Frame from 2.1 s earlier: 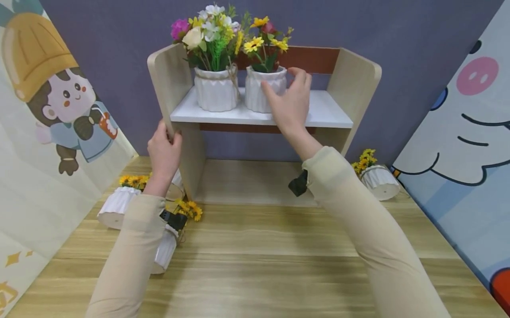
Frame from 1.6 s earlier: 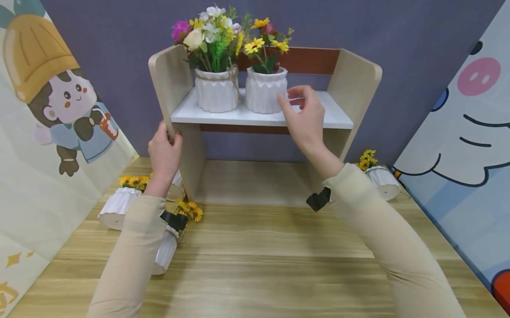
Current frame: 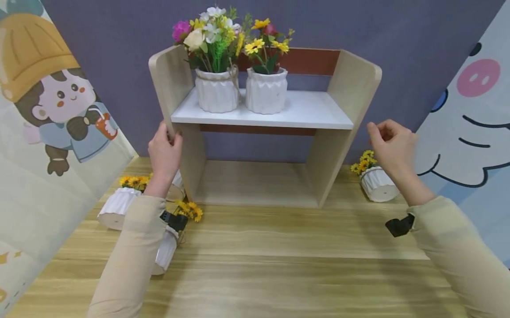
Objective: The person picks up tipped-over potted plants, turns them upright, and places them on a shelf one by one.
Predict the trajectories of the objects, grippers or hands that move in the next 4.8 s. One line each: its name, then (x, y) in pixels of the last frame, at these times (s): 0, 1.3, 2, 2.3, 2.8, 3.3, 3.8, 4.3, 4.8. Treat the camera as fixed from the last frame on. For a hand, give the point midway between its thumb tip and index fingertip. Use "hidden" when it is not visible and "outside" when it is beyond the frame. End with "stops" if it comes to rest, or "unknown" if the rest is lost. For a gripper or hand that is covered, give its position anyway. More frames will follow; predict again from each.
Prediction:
white ribbed pot of yellow flowers: (377, 181) (377, 181) (377, 181) (377, 181) (367, 175) (368, 174) (368, 174) (370, 177) (374, 180)
right hand: (376, 130) (383, 158) (384, 166) (381, 168) (372, 171) (372, 175) (373, 176) (375, 178) (379, 182)

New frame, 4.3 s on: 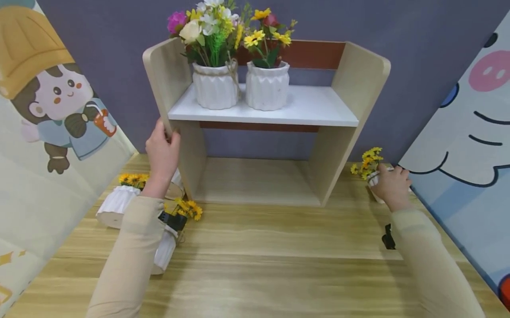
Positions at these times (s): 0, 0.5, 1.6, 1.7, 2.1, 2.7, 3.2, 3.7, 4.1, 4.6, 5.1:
white ribbed pot of yellow flowers: (378, 179) (380, 182) (400, 190) (401, 191) (404, 192) (404, 193) (403, 193) (403, 194) (404, 193) (417, 183) (417, 173)
right hand: (380, 177) (385, 181) (413, 195) (415, 197) (418, 199) (421, 189) (420, 190) (420, 188) (420, 186) (436, 176) (436, 163)

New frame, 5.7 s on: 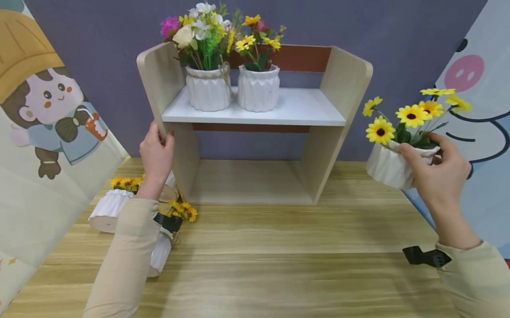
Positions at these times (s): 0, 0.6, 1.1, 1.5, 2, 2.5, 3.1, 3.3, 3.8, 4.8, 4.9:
white ribbed pot of yellow flowers: (399, 154) (387, 140) (355, 126) (326, 107) (314, 92) (308, 84) stops
left hand: (166, 125) (167, 126) (166, 125) (166, 125) (166, 125) (165, 126) (166, 126) (166, 125) (166, 126) (158, 160) (156, 169)
right hand: (419, 141) (405, 123) (369, 108) (335, 91) (321, 75) (312, 67) (312, 62) (316, 60) (331, 94) (350, 117) (350, 117)

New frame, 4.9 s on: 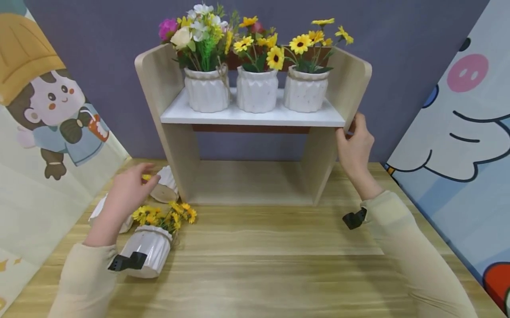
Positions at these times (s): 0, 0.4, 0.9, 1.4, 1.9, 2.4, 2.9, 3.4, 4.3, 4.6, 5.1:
white ribbed pot of yellow flowers: (151, 241) (151, 241) (153, 240) (154, 241) (156, 237) (162, 226) (171, 218) (173, 219) (174, 220) (183, 220) (211, 210)
left hand: (156, 170) (153, 204) (154, 229) (153, 235) (152, 232) (157, 217) (163, 214) (168, 218) (169, 216) (176, 217) (206, 206)

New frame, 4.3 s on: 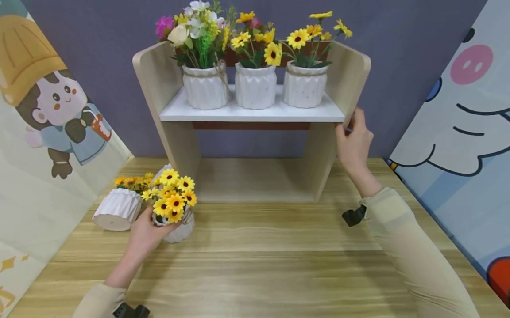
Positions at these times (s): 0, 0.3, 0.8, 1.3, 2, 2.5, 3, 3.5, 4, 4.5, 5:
white ribbed pot of yellow flowers: (174, 217) (182, 217) (210, 207) (230, 193) (248, 182) (264, 175) (282, 169) stops
left hand: (171, 213) (178, 215) (206, 204) (229, 191) (250, 178) (266, 171) (284, 165) (283, 164) (276, 173) (259, 181) (236, 187)

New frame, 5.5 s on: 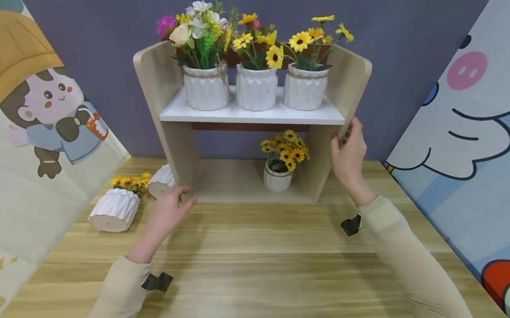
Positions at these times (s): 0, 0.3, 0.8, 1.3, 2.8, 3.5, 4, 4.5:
white ribbed pot of yellow flowers: (117, 203) (117, 203) (117, 203) (117, 202) (111, 208) (120, 205) (123, 207) (126, 210)
left hand: (193, 195) (160, 190) (134, 190) (132, 197) (110, 203) (115, 202) (115, 201) (117, 206)

